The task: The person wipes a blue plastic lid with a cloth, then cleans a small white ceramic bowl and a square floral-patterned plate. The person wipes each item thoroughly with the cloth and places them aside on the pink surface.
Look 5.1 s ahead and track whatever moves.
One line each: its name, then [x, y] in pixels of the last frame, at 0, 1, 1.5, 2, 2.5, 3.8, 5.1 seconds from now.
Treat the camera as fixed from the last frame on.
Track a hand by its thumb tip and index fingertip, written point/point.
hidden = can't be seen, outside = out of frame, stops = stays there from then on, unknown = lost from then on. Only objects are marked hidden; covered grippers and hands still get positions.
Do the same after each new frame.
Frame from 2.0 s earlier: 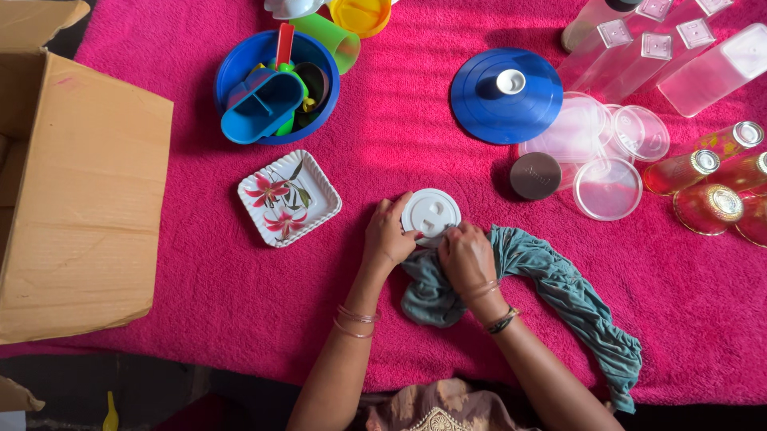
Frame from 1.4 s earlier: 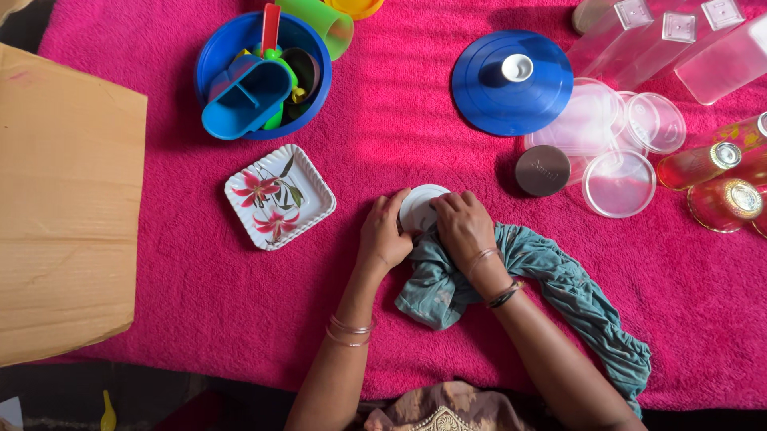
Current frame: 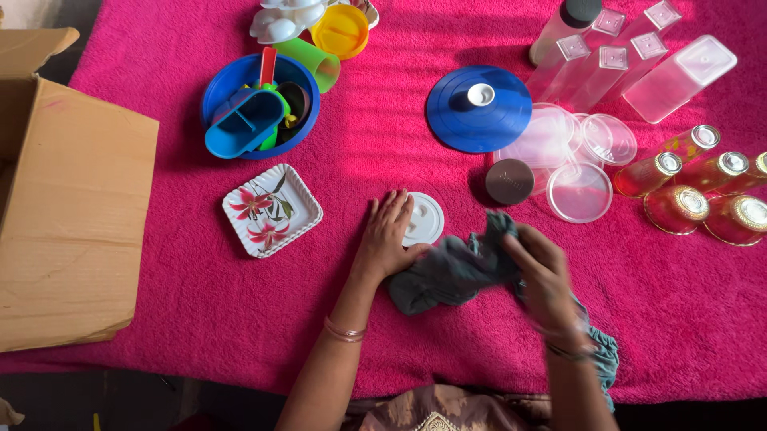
small round white lid: [418, 219] [393, 211] [399, 215] stops
teal cloth: [509, 273] [525, 282] [517, 280] [516, 284] [518, 287] [513, 279] [513, 278]
left hand: [424, 246]/[409, 195] [404, 240]/[359, 186] [398, 240]/[368, 184] [396, 249]/[375, 188] [395, 245]/[375, 188] [384, 239]/[376, 185] [396, 244]/[370, 181]
right hand: [510, 239]/[496, 232] [428, 195]/[437, 180] [401, 242]/[405, 244] [407, 222]/[412, 219] [401, 240]/[411, 234] [387, 229]/[388, 216] [392, 218]/[386, 198]

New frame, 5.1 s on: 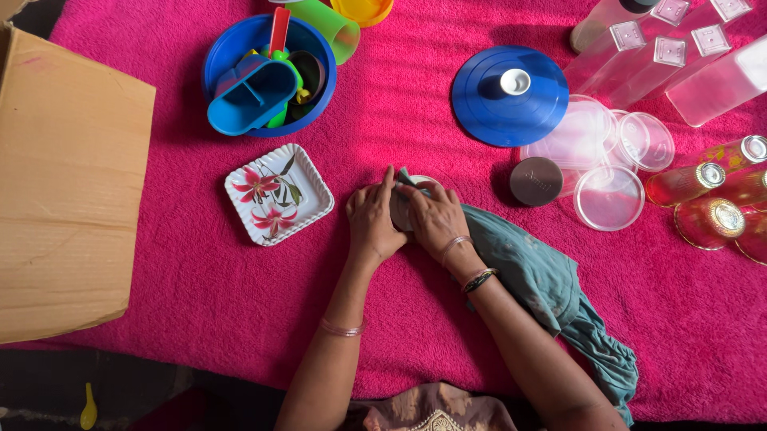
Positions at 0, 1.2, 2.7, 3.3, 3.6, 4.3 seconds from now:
small round white lid: [417, 204] [423, 200] [425, 218] [406, 204] [409, 204] [413, 206]
teal cloth: [537, 281] [541, 284] [542, 279] [529, 284] [575, 288] [545, 301]
left hand: [410, 234]/[388, 164] [415, 226]/[399, 176] [406, 207]/[394, 190] [387, 193]/[381, 182] [393, 194]/[387, 185] [397, 203]/[392, 188]
right hand: [409, 206]/[404, 184] [410, 218]/[433, 211] [456, 194]/[454, 185] [518, 227]/[510, 224] [753, 319]/[733, 271] [427, 184]/[436, 173]

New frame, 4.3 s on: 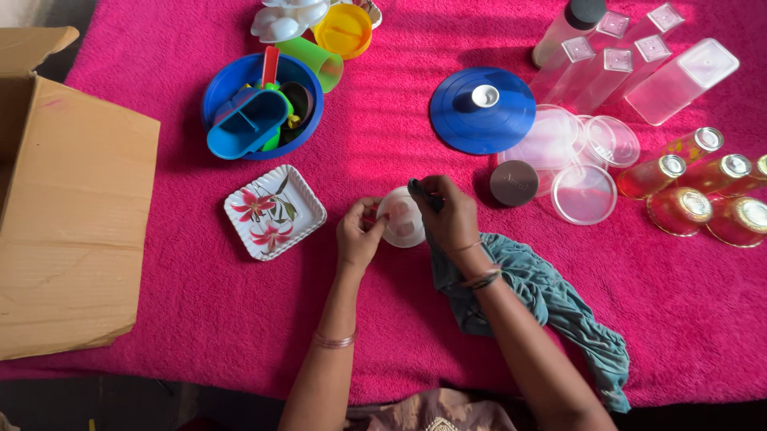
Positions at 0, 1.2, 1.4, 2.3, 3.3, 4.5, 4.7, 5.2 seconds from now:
right hand: [412, 191]/[420, 181] [402, 203]/[413, 189] [392, 217]/[402, 203] [408, 198]/[413, 191] [417, 209]/[420, 203] [419, 230]/[421, 223] [412, 212]/[412, 201] [403, 239]/[398, 229]

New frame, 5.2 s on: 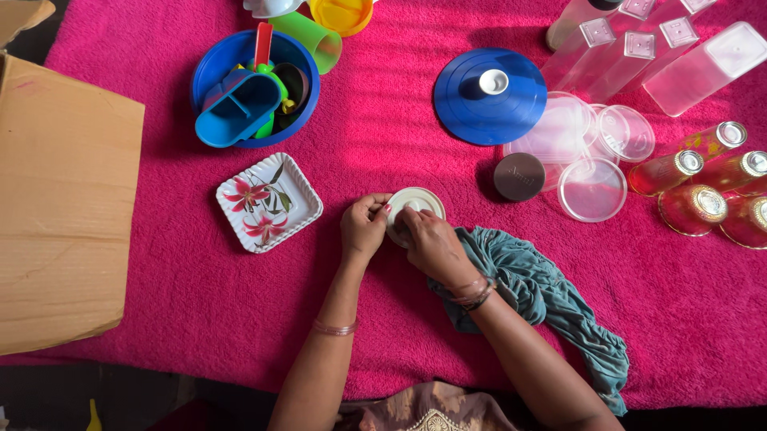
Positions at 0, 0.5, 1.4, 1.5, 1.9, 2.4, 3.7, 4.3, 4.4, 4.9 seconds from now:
small round white lid: [415, 215] [404, 190] [413, 198] [409, 197] [409, 182] [538, 159] [505, 178] stops
square white floral plate: [270, 202] [270, 202] [270, 202] [270, 202] [270, 202] [270, 202] [271, 200] [257, 195] [281, 202] [397, 209]
left hand: [387, 205]/[389, 196] [380, 196]/[375, 188] [397, 201]/[393, 192] [392, 200]/[387, 190] [386, 193]/[377, 186] [517, 182]/[521, 177] [321, 218]/[311, 208] [277, 207]/[268, 205] [267, 215]/[258, 212] [348, 200]/[358, 196]
right hand: [408, 233]/[402, 222] [396, 227]/[397, 213] [433, 200]/[437, 196] [427, 210]/[431, 206] [407, 227]/[405, 218] [411, 222]/[409, 211] [412, 215]/[413, 209] [412, 217]/[411, 210] [411, 220]/[412, 211] [445, 196]/[456, 186]

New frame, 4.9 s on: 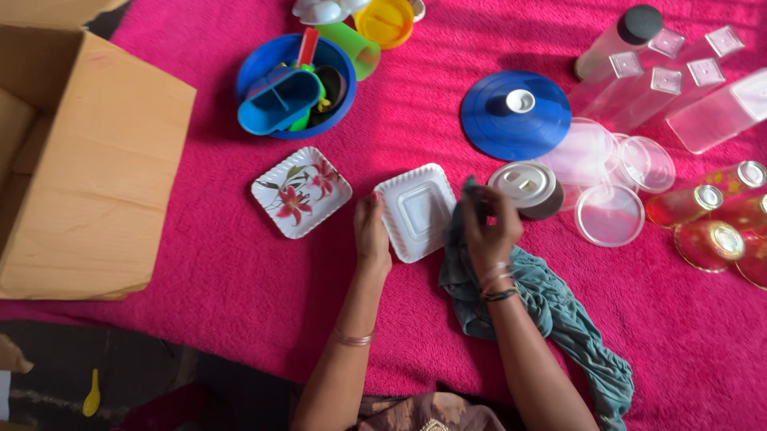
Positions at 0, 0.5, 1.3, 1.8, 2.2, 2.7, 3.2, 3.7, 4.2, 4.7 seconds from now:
square white floral plate: [418, 212] [433, 220] [430, 223] [426, 226] [428, 226] [427, 225] [434, 226] stops
left hand: [374, 195]/[384, 194] [393, 196]/[408, 194] [395, 200]/[406, 203] [403, 213]/[402, 198] [428, 257]/[399, 198] [434, 274]/[397, 198] [420, 251]/[393, 196] [433, 268]/[393, 193] stops
right hand: [466, 200]/[478, 192] [420, 239]/[411, 205] [419, 235]/[416, 216] [436, 218]/[436, 205] [442, 219]/[441, 204] [440, 216]/[438, 204] [418, 250]/[424, 252] [422, 234]/[420, 225] [428, 227]/[428, 212] [429, 237]/[429, 219]

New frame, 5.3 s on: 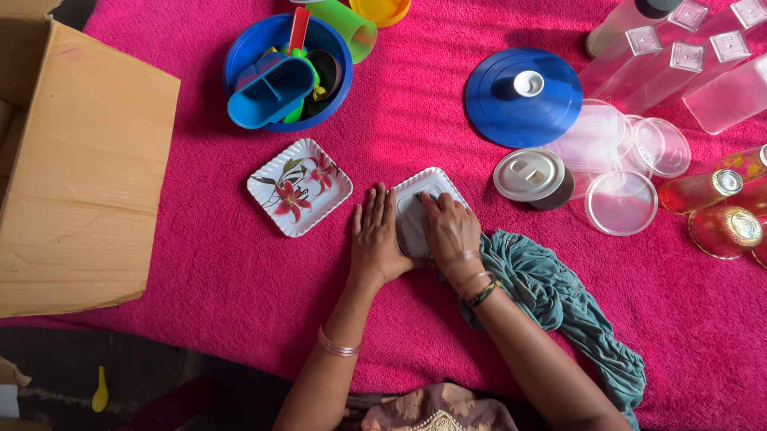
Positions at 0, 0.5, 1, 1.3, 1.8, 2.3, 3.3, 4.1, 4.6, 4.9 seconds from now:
teal cloth: [542, 291] [544, 292] [546, 290] [546, 291] [542, 296] [543, 302] [550, 297] [529, 284] [512, 277] [505, 282]
left hand: [433, 264]/[388, 188] [441, 259]/[421, 192] [439, 256]/[421, 196] [439, 254]/[422, 198] [439, 253]/[416, 193] [444, 253]/[413, 183] [441, 244]/[438, 249] [445, 263]/[437, 238] [404, 217]/[402, 219] [407, 226]/[403, 227]
right hand: [427, 215]/[424, 196] [438, 223]/[435, 216] [437, 224]/[436, 216] [437, 223]/[434, 216] [465, 202]/[470, 202] [469, 262]/[470, 244] [464, 274]/[471, 249] [497, 256]/[489, 250] [579, 249]/[568, 248] [542, 286]/[552, 263]

